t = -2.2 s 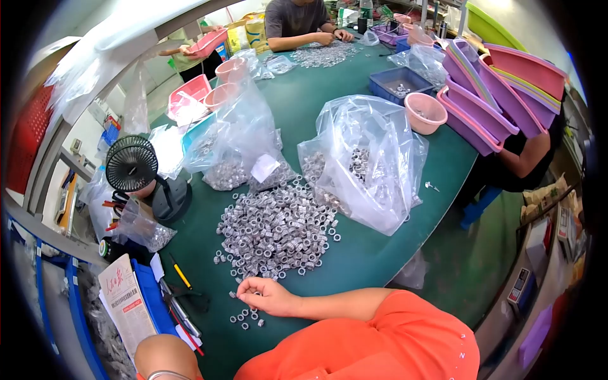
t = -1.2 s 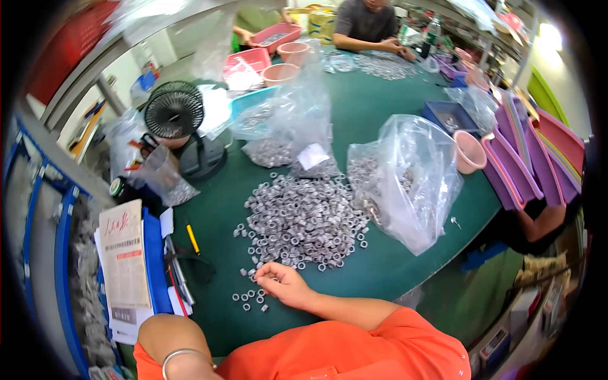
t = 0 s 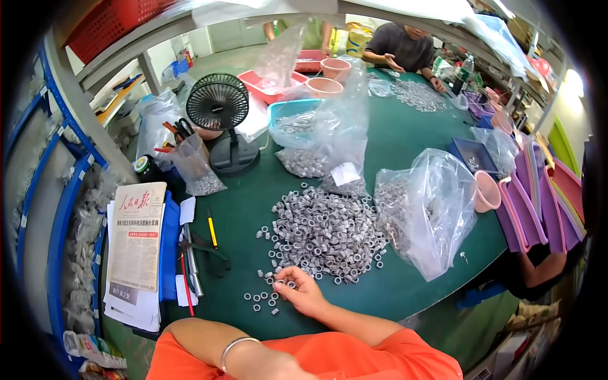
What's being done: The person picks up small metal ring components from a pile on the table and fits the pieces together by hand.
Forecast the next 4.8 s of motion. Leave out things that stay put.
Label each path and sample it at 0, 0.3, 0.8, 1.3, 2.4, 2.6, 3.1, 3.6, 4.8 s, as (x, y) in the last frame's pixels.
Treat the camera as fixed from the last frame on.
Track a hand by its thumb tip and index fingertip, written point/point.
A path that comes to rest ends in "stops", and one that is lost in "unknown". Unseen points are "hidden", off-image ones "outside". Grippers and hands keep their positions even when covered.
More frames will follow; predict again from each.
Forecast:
small ribbed metal rings: (288, 284) (287, 285) (289, 283) (289, 284) (312, 260) (313, 262) (314, 255) (300, 257) hidden
right hand: (276, 285)/(275, 277) (275, 287)/(271, 282) (274, 288)/(272, 280) (275, 289)/(270, 278) (317, 260)/(313, 253) (318, 260)/(313, 253) (318, 255)/(313, 247) (309, 255)/(303, 250) unknown

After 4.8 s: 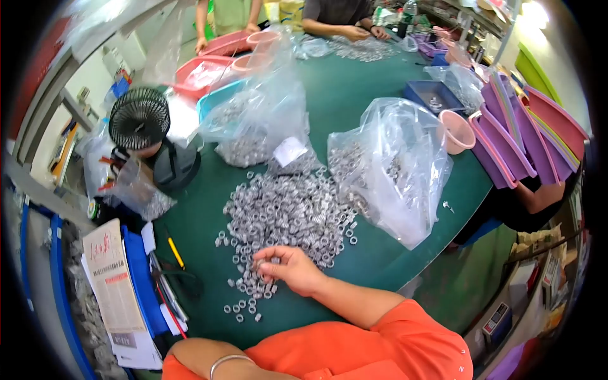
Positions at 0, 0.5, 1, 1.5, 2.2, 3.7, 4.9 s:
small ribbed metal rings: hidden (259, 264) (254, 297) (261, 304) (262, 300) (255, 297) (270, 300)
small ribbed metal rings: hidden (206, 327) (228, 313) (236, 318) (238, 314) (231, 310) (245, 317)

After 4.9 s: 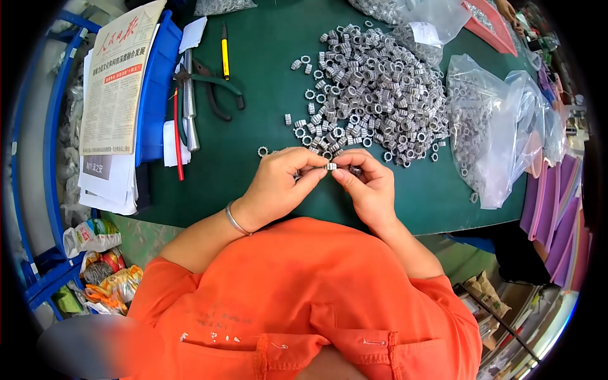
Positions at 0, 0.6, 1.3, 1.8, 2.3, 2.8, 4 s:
small ribbed metal rings: (342, 168) (363, 177) hidden hidden hidden hidden hidden
small ribbed metal rings: (297, 176) (274, 163) (280, 160) (288, 165) (269, 162) (274, 164) (281, 160)
left hand: (320, 171)/(323, 164) (305, 164)/(301, 160) (310, 161)/(304, 159) (308, 161)/(304, 160) (289, 153)/(285, 153) (284, 150)/(282, 151) (291, 147)/(291, 146)
right hand: (336, 173)/(337, 163) (367, 172)/(362, 161) (345, 168)/(346, 161) (458, 61)/(453, 58) (505, 35)/(503, 34) (481, 17)/(480, 16) (482, 13)/(481, 13)

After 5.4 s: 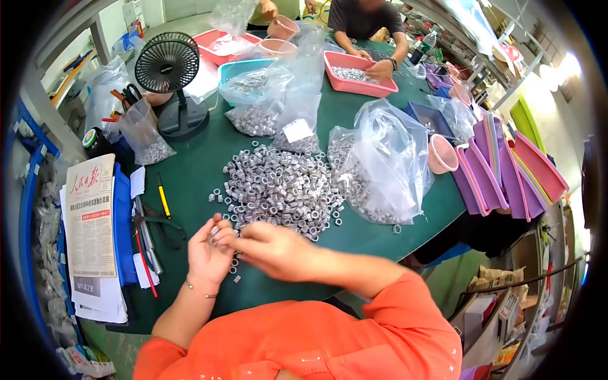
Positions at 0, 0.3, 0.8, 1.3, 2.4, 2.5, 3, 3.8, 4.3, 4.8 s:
small ribbed metal rings: (216, 234) (219, 240) (232, 240) (239, 235) (246, 245) (245, 246) (235, 250) (241, 240) (240, 236) (244, 233)
left hand: (210, 221)/(216, 218) (216, 234)/(219, 224) (226, 234)/(228, 229) (233, 236)/(237, 234) (239, 245)/(243, 240) (239, 245)/(242, 240) (242, 245)/(247, 241) (236, 239)/(237, 236) (237, 235)/(239, 235) (239, 234)/(240, 232)
right hand: (254, 250)/(242, 237) (230, 253)/(229, 244) (253, 237)/(248, 231) (253, 233)/(250, 226) (256, 249)/(255, 237) (256, 248)/(256, 233) (256, 250)/(253, 240) (256, 239)/(251, 232) (248, 238)/(246, 231) (253, 230)/(249, 222)

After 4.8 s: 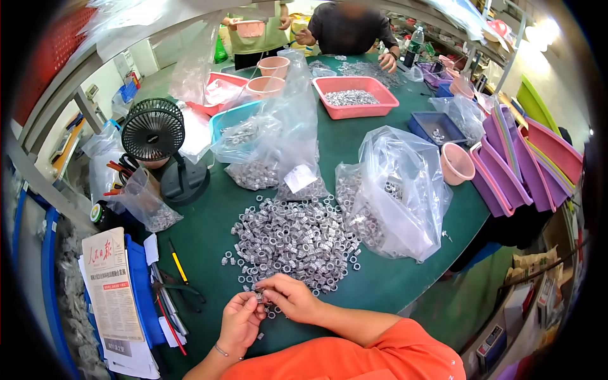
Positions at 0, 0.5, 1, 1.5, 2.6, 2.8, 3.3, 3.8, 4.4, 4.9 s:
left hand: (253, 299)/(254, 297) (252, 300)/(253, 297) (251, 299)/(254, 297) (250, 302)/(253, 303) (215, 300)/(223, 305) (223, 303)/(228, 305) (231, 304)/(233, 304) (229, 303)/(233, 304) (229, 303)/(232, 304) (238, 304)/(236, 302)
right hand: (266, 296)/(261, 288) (264, 301)/(260, 294) (266, 299)/(260, 292) (263, 304)/(260, 295) (278, 275)/(269, 260) (288, 246)/(283, 235) (378, 109)/(376, 106) (343, 116)/(345, 107) (329, 111)/(336, 103) (329, 116)/(338, 107)

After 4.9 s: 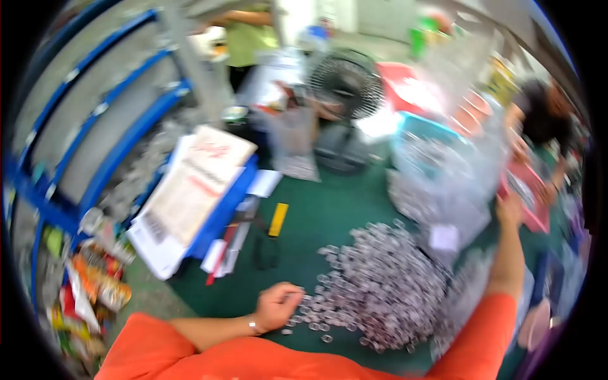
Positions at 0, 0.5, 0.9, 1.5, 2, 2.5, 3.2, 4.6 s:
left hand: (299, 296)/(299, 293) (298, 294)/(298, 291) (298, 296)/(296, 288) (295, 294)/(295, 288) (293, 296)/(293, 289) (290, 296)/(290, 291) (316, 311)/(318, 314) (335, 301)/(337, 303)
right hand: (500, 197)/(510, 194) (496, 221)/(507, 215) (493, 214)/(501, 211) (493, 215)/(501, 214) (517, 219)/(523, 217) (506, 254)/(515, 241) (444, 262)/(439, 259) (497, 193)/(497, 159)

